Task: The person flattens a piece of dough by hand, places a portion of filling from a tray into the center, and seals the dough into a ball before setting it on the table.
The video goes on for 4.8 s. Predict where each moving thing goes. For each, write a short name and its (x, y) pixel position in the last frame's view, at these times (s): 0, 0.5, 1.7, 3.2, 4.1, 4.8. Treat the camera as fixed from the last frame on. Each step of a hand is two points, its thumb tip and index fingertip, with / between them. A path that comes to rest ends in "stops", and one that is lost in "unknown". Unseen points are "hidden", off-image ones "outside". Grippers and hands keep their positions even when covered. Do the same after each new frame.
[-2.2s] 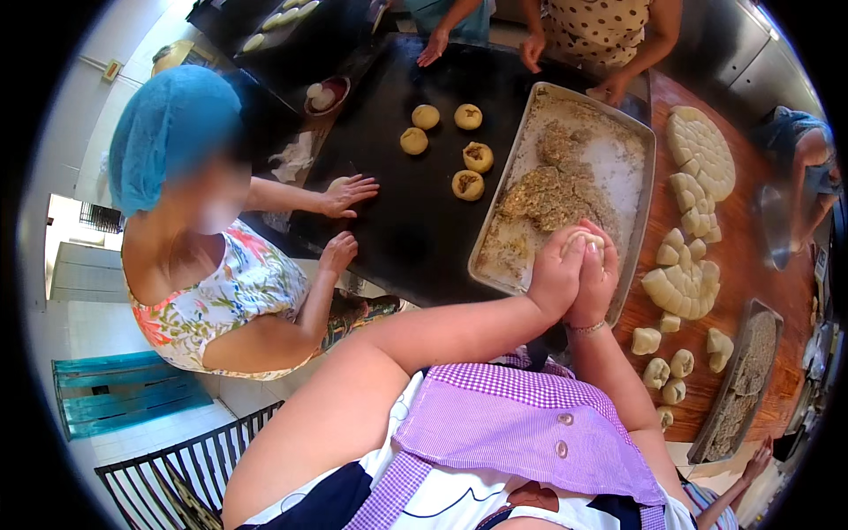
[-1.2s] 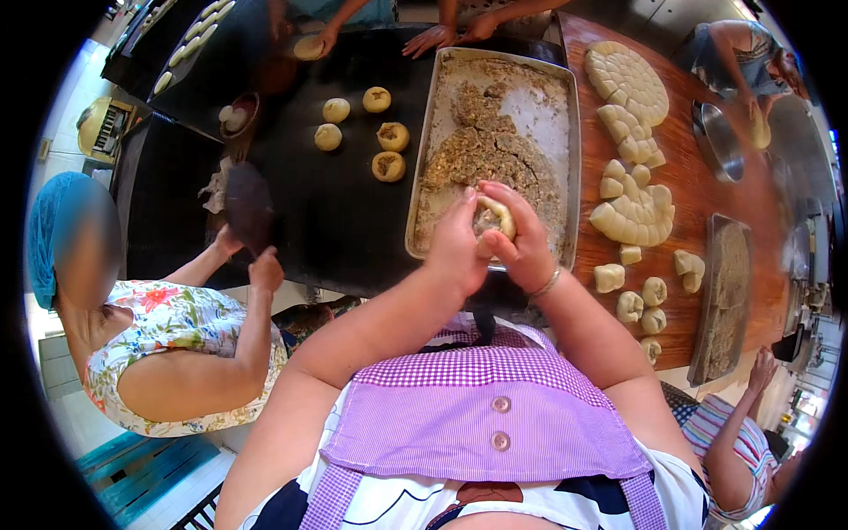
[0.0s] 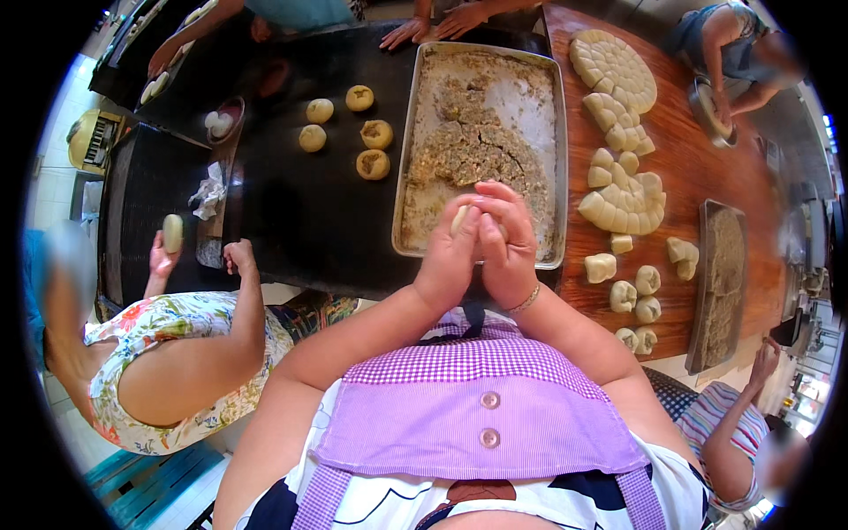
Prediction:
filled dough ball: (466, 221) (463, 232) (470, 252) (422, 229) hidden (335, 170)
left hand: (471, 213)/(484, 198) (474, 220)/(482, 208) (468, 241)/(472, 231) (434, 250)/(404, 171) (391, 213)/(396, 200) (351, 169)/(335, 142)
right hand: (479, 223)/(474, 203) (490, 211)/(474, 185) (488, 195)/(442, 203) (442, 183)/(400, 200) (414, 199)/(389, 201) (589, 285)/(614, 269)

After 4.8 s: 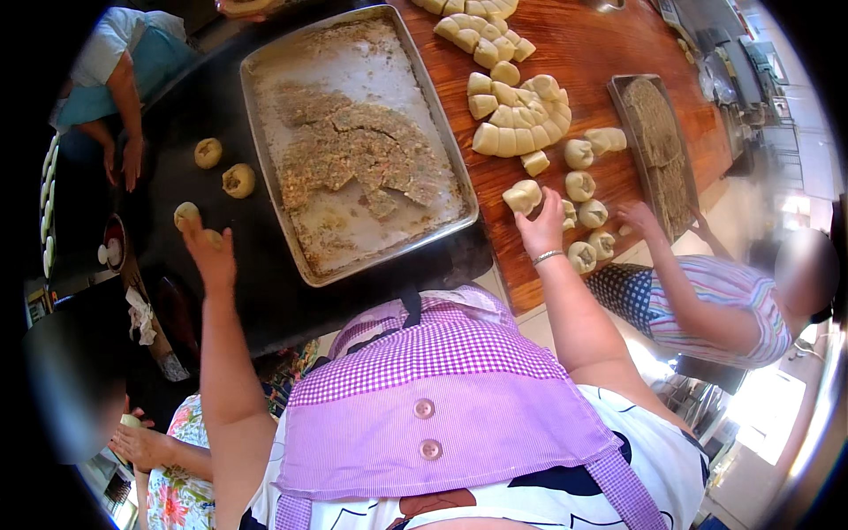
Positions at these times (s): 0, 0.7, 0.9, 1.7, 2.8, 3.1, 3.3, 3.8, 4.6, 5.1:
filled dough ball: (212, 240) (229, 257) stops
piece of dough: (523, 197) (528, 160) (537, 159) (542, 154) (533, 239) (529, 251) stops
left hand: (225, 230)/(196, 214) (332, 258)/(329, 235) (349, 254)/(349, 231) (375, 256)/(377, 237) (482, 216)/(479, 199) (436, 233)/(438, 221) (431, 236)/(435, 226) (422, 261)/(426, 250) (459, 279)/(462, 250) (508, 271)/(519, 233)
right hand: (522, 214)/(542, 186) (535, 161)/(531, 160) (548, 161)/(537, 163) (556, 155)/(546, 149) (527, 253)/(537, 221) (524, 249)/(527, 226) (514, 232)/(521, 208) (500, 227)/(522, 199) (516, 263)/(548, 249) (516, 264)/(539, 242)

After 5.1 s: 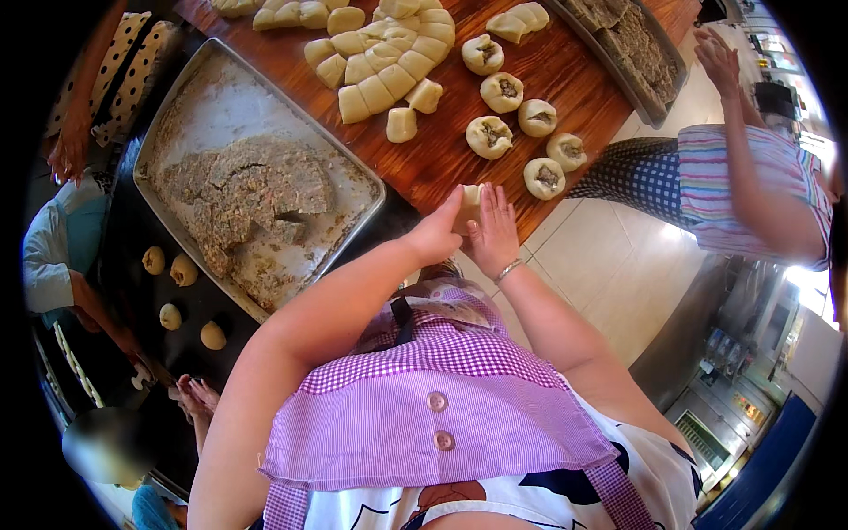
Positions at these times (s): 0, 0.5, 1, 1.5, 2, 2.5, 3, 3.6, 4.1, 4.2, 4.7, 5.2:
piece of dough: (469, 205) (478, 199) (475, 203) (477, 202) (364, 255) (271, 314) (270, 314) (263, 312) (261, 284) (262, 285) (248, 278) (250, 273)
portion of brown filling: hidden hidden hidden hidden (293, 229) (293, 229) (298, 240) (249, 329) (247, 310) (247, 306) (237, 296) (240, 293)
left hand: (458, 237)/(457, 187) (430, 227)/(430, 180) (389, 249)/(376, 207) (359, 262)/(346, 226) (297, 266)/(324, 253) (233, 318)/(264, 283) (240, 320)/(257, 295) (241, 306)/(255, 277) (254, 285)/(254, 270) (253, 285)/(252, 273) (229, 288)/(227, 266) (229, 288)/(229, 258)
right hand: (467, 224)/(486, 187) (448, 226)/(459, 183) (451, 250)/(462, 207) (486, 226)/(509, 197) (373, 266)/(367, 240) (323, 239)/(313, 204) (310, 248)/(300, 214) (275, 325)/(230, 289) (255, 279)/(255, 270) (257, 276)/(255, 268) (247, 223)/(240, 231) (250, 228)/(240, 249)

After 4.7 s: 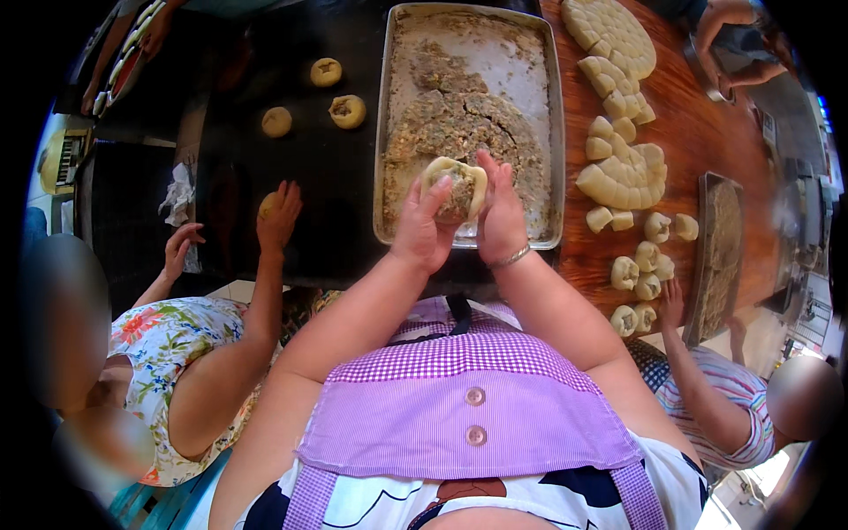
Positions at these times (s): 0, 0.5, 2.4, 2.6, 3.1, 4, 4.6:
piece of dough: (453, 189) (463, 191) (466, 194) (449, 202) (464, 231) (467, 248) (459, 238)
left hand: (444, 180)/(448, 163) (456, 183)/(460, 162) (442, 179)/(457, 164) (417, 173)/(453, 166) (464, 214)/(468, 188) (489, 275)/(482, 211) (481, 271)/(468, 198)
right hand: (507, 165)/(474, 156) (501, 168)/(465, 166) (460, 195)/(460, 179) (455, 214)/(457, 183) (475, 220)/(469, 211) (503, 209)/(449, 208) (466, 221)/(439, 205)

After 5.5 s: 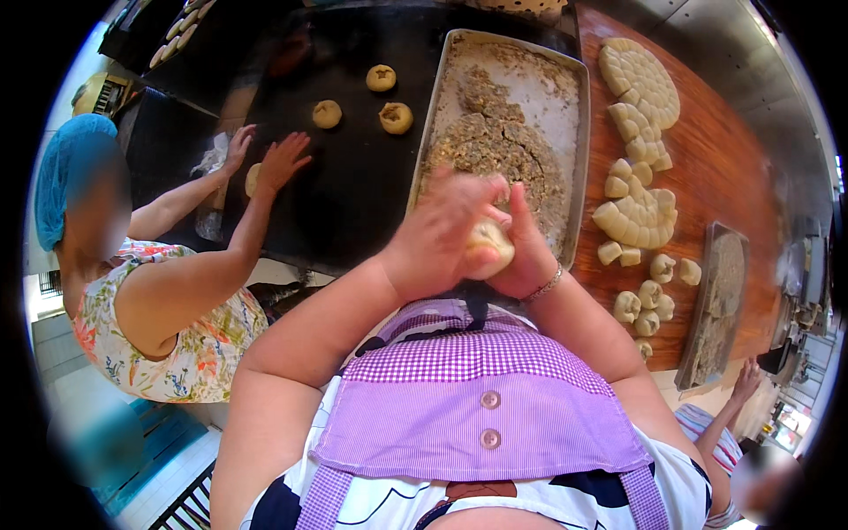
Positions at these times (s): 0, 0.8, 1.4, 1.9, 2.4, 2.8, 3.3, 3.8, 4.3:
piece of dough: (488, 249) (446, 223) (306, 143) (333, 148) stops
piece of dough: (610, 252) (610, 252) (610, 252) (602, 256) (577, 306) (586, 315) (581, 314) (576, 312) (578, 307)
left hand: (493, 242)/(492, 190) (460, 226)/(447, 182) (295, 124)/(296, 119) (437, 215)/(441, 191) (456, 254)/(468, 235) (453, 259)/(467, 243) (460, 266)/(472, 257) (462, 281)/(475, 273) (479, 283)/(493, 271)
right hand: (524, 181)/(451, 197) (481, 169)/(427, 174) (550, 238)/(548, 228) (588, 264)/(607, 252) (559, 312)/(581, 297) (572, 315)/(596, 299) (559, 290)/(580, 271) (561, 301)/(591, 282) (549, 311)/(588, 295)

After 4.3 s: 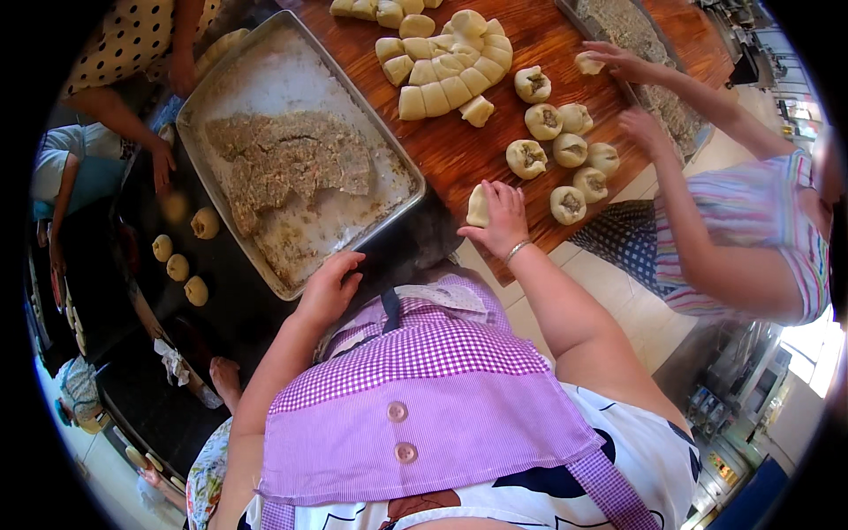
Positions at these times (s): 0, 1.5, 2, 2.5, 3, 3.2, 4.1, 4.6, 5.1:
piece of dough: (478, 207) (489, 204) (488, 207) (408, 232) (303, 290) (303, 297) (304, 278) (289, 254) (294, 223)
portion of brown filling: hidden hidden hidden hidden (378, 170) (374, 185) (305, 262) (305, 244) (305, 220)
left hand: (358, 279)/(361, 258) (353, 286)/(355, 267) (351, 290)/(351, 271) (326, 238)/(349, 230) (271, 270)/(311, 253) (279, 276)/(310, 262) (274, 254)/(306, 233) (281, 245)/(287, 223) (264, 230)/(275, 207)
right hand: (464, 228)/(487, 181) (461, 239)/(477, 195) (487, 230)/(510, 201) (417, 239)/(413, 219) (378, 204)/(393, 165) (379, 205)/(387, 174) (322, 266)/(295, 245) (297, 211)/(288, 228) (305, 185)/(287, 198)

